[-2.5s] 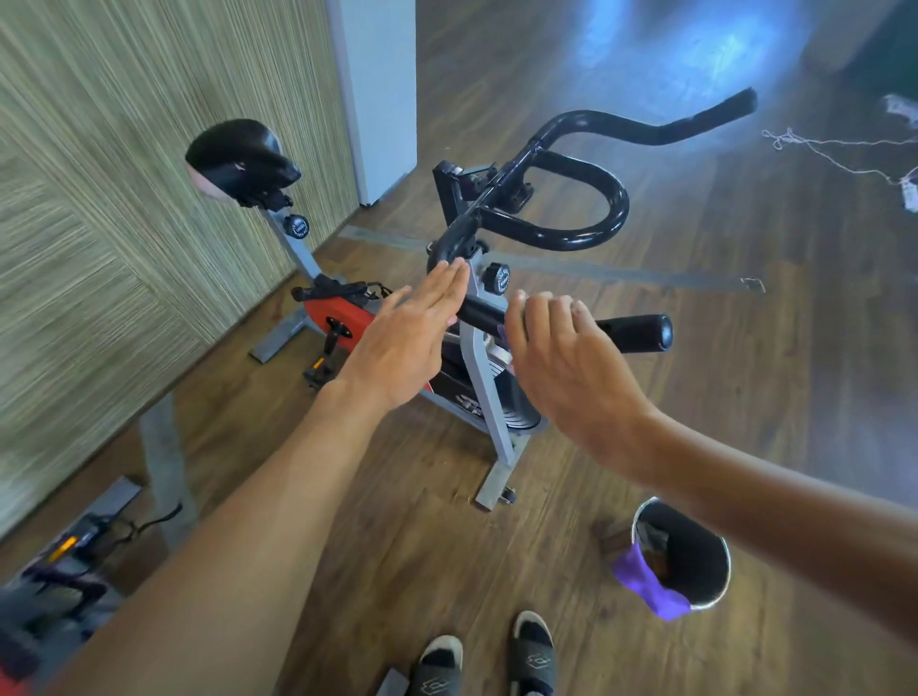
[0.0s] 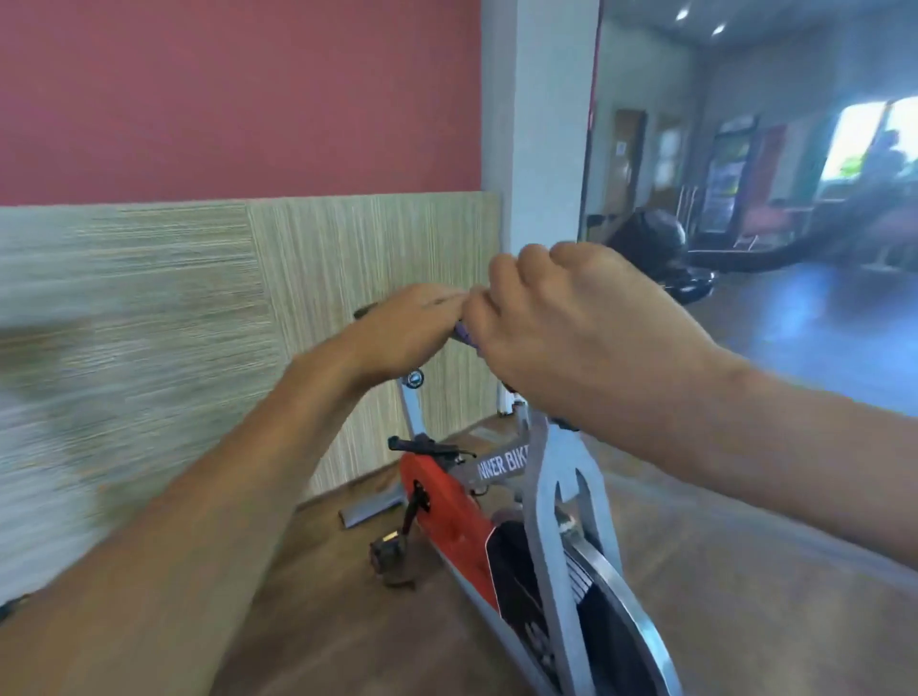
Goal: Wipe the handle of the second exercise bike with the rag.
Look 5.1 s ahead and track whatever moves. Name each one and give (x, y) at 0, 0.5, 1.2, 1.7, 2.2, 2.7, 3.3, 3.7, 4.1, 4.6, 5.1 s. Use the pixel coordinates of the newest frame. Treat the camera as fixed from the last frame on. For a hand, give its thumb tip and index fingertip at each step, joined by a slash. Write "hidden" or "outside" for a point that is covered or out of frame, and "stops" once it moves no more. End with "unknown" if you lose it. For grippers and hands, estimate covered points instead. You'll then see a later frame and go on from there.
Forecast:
purple and white checkered rag: (465, 333) (500, 310) (638, 215) (509, 301) (544, 283) (519, 289) (475, 342) (486, 339) (487, 324) (484, 330) (460, 329)
left hand: (468, 320)/(461, 344) (464, 297)/(481, 322) (452, 288)/(470, 328) (456, 292)/(469, 336) (459, 294)/(453, 347) (459, 297)/(457, 348) (440, 302)/(479, 323) (436, 303)/(478, 314) (438, 306)/(476, 310) (425, 311)/(467, 305) (425, 309)/(464, 296)
right hand: (533, 330)/(544, 379) (514, 310)/(487, 270) (595, 246)/(741, 184) (522, 320)/(529, 251) (564, 296)/(572, 212) (542, 308)/(545, 233) (480, 330)/(496, 290) (483, 338)/(457, 284) (473, 328)/(507, 278) (476, 325)/(501, 284) (445, 331)/(474, 292)

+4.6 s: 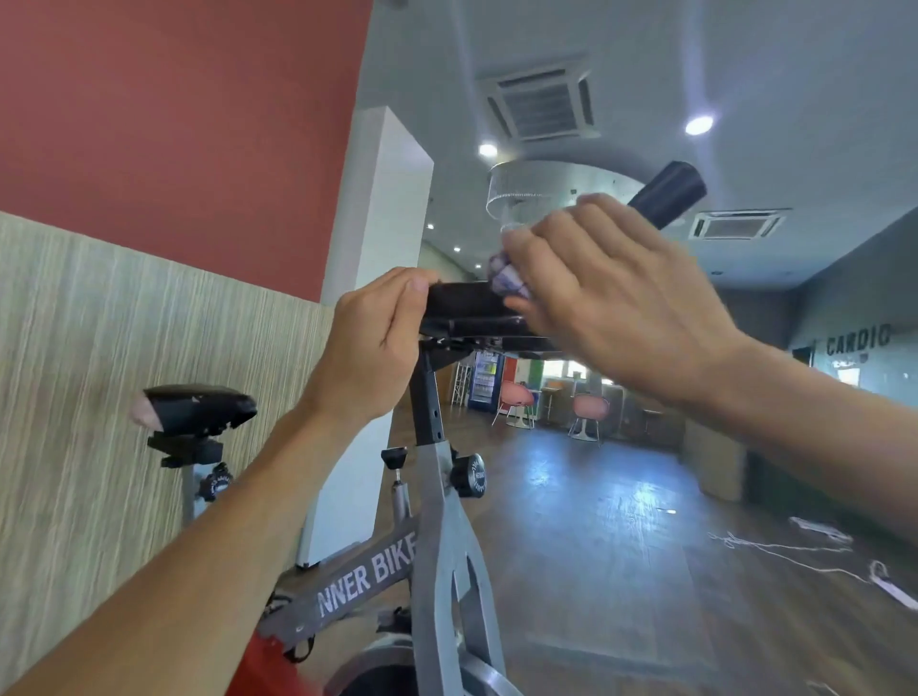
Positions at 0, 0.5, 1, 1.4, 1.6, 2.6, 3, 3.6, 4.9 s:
purple and white checkered rag: (509, 276) (471, 282) (468, 282) (474, 275) (506, 287) (521, 264) (486, 302) hidden (394, 296)
left hand: (408, 278)/(441, 291) (405, 278)/(443, 278) (400, 285)/(436, 273) (396, 286)/(434, 286) (395, 286)/(433, 283) (392, 285)/(431, 285) (393, 283)/(430, 282) (372, 255)/(433, 270) (389, 295)/(436, 305)
right hand: (519, 255)/(532, 232) (469, 269)/(488, 249) (476, 274)/(481, 232) (481, 259)/(497, 242) (521, 278)/(521, 232) (545, 248)/(535, 201) (502, 281)/(496, 244) (502, 265)/(510, 283) (397, 279)/(391, 314)

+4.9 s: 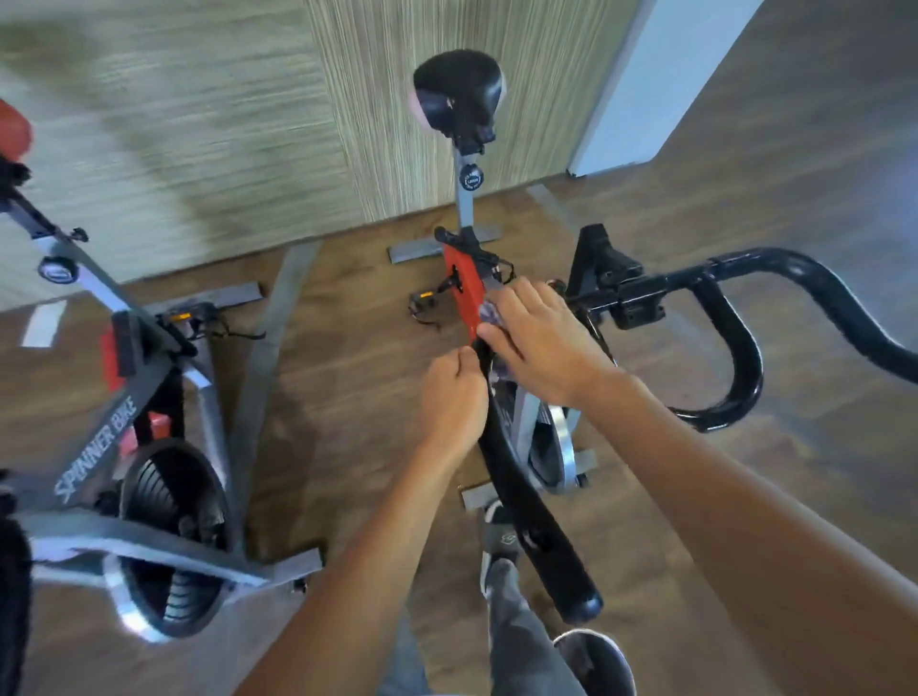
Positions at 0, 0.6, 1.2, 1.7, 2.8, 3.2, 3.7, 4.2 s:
purple and white checkered rag: (492, 314) (451, 334) (552, 302) (569, 336) (567, 316) (614, 293) (671, 264) (562, 290)
left hand: (466, 345)/(496, 373) (413, 350)/(443, 347) (501, 312)/(492, 327) (519, 293)/(503, 320) (547, 275)/(528, 341) (548, 272)/(518, 342) (547, 271)/(519, 341) (540, 270)/(520, 334)
right hand: (486, 321)/(494, 314) (453, 331)/(461, 333) (563, 315)/(569, 279) (578, 352)/(595, 299) (582, 320)/(568, 276) (636, 258)/(634, 261) (694, 224)/(683, 245) (567, 299)/(562, 288)

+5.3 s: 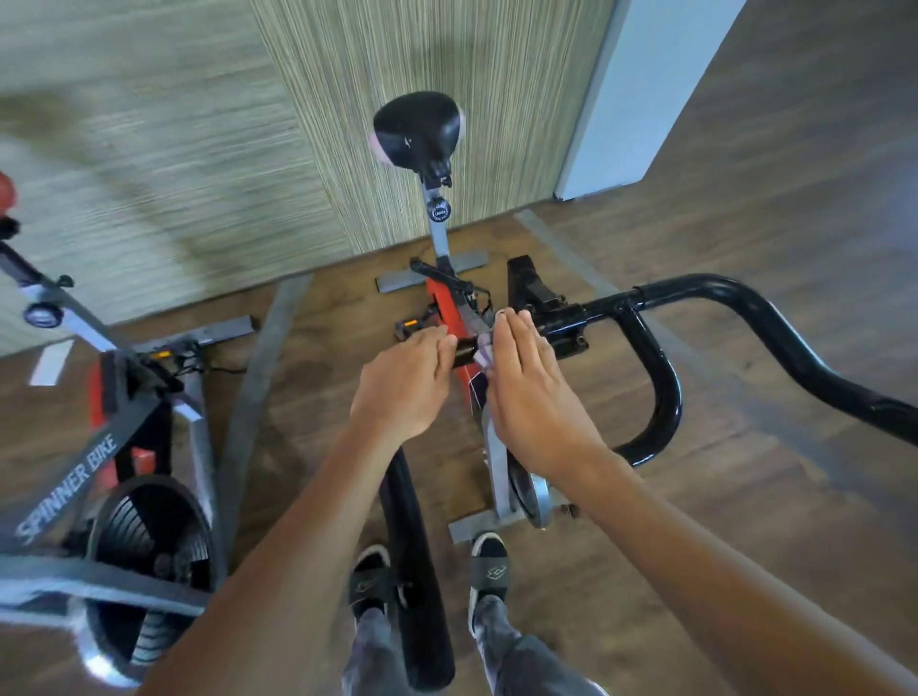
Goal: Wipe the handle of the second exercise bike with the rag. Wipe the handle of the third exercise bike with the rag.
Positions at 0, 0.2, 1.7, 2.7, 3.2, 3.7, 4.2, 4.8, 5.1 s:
purple and white checkered rag: (486, 352) (459, 321) outside outside outside outside outside outside outside
left hand: (447, 328)/(448, 335) (445, 333)/(449, 366) outside outside outside outside outside outside outside
right hand: (502, 369)/(508, 315) (466, 328)/(473, 305) outside outside outside outside outside outside outside

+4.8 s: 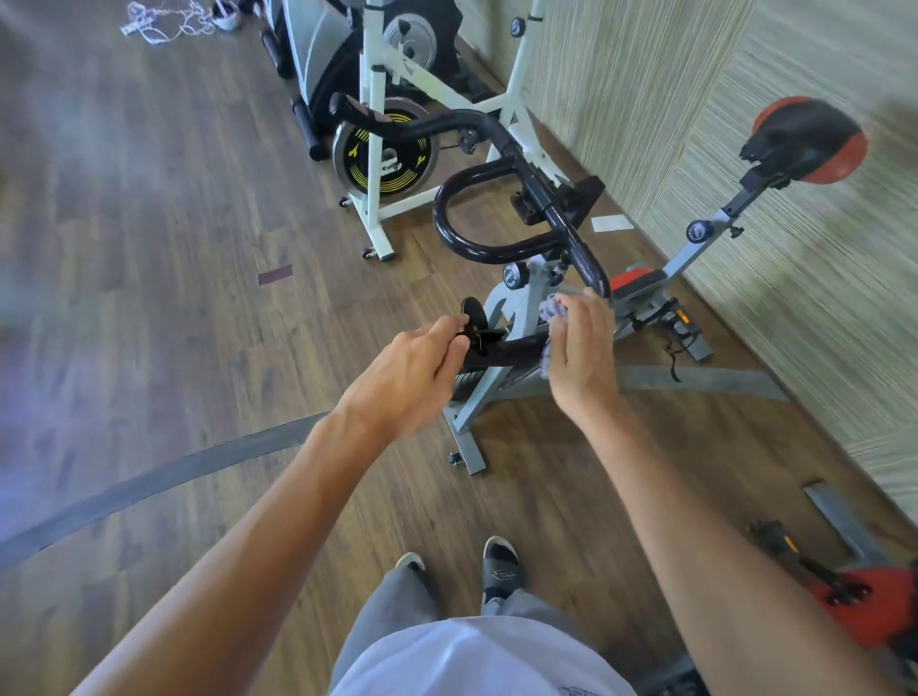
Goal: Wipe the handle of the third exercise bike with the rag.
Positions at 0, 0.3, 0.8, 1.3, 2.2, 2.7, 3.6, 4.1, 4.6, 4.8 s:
purple and white checkered rag: (552, 327) (493, 351) (513, 344) (512, 352) (447, 349) (470, 372) (503, 344) (518, 336) (548, 335) (589, 322)
left hand: (461, 333)/(463, 323) (454, 354)/(461, 326) (455, 355)/(468, 326) (445, 331)/(461, 352) (398, 330)/(466, 348) (439, 349)/(470, 330) (460, 343)/(477, 298) (470, 320)/(464, 313) (493, 329)/(474, 313) (505, 339)/(476, 326)
right hand: (562, 315)/(551, 312) (502, 337)/(497, 324) (527, 340)/(532, 311) (515, 361)/(527, 329) (449, 330)/(410, 357) (474, 359)/(472, 375) (498, 351)/(518, 319) (518, 347)/(537, 312) (555, 345)/(556, 309) (606, 330)/(592, 306)

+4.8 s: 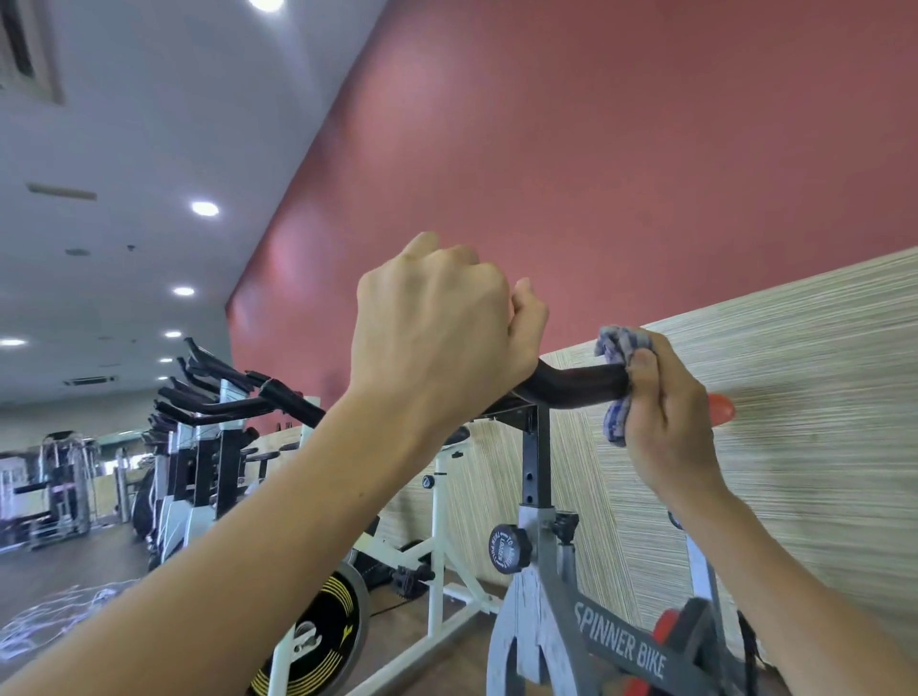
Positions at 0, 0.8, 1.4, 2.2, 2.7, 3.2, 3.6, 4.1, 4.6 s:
purple and white checkered rag: (621, 373) (609, 375) (583, 375) (538, 386) (518, 378) (506, 368) (487, 393) (493, 395) (449, 389)
left hand: (515, 277)/(469, 330) (507, 324)/(480, 325) (480, 406)/(478, 377) (440, 375)/(378, 381) (420, 406)/(359, 420) (460, 353)/(421, 368) (508, 388)/(467, 404) (510, 389)/(476, 402) (468, 383)/(426, 394)
right hand: (644, 348)/(608, 354) (604, 331)/(595, 385) (581, 367)/(598, 373) (541, 388)/(547, 390) (516, 370)/(506, 377) (489, 358)/(450, 375) (506, 396)/(459, 394) (505, 404)/(456, 395) (484, 383)/(448, 399)

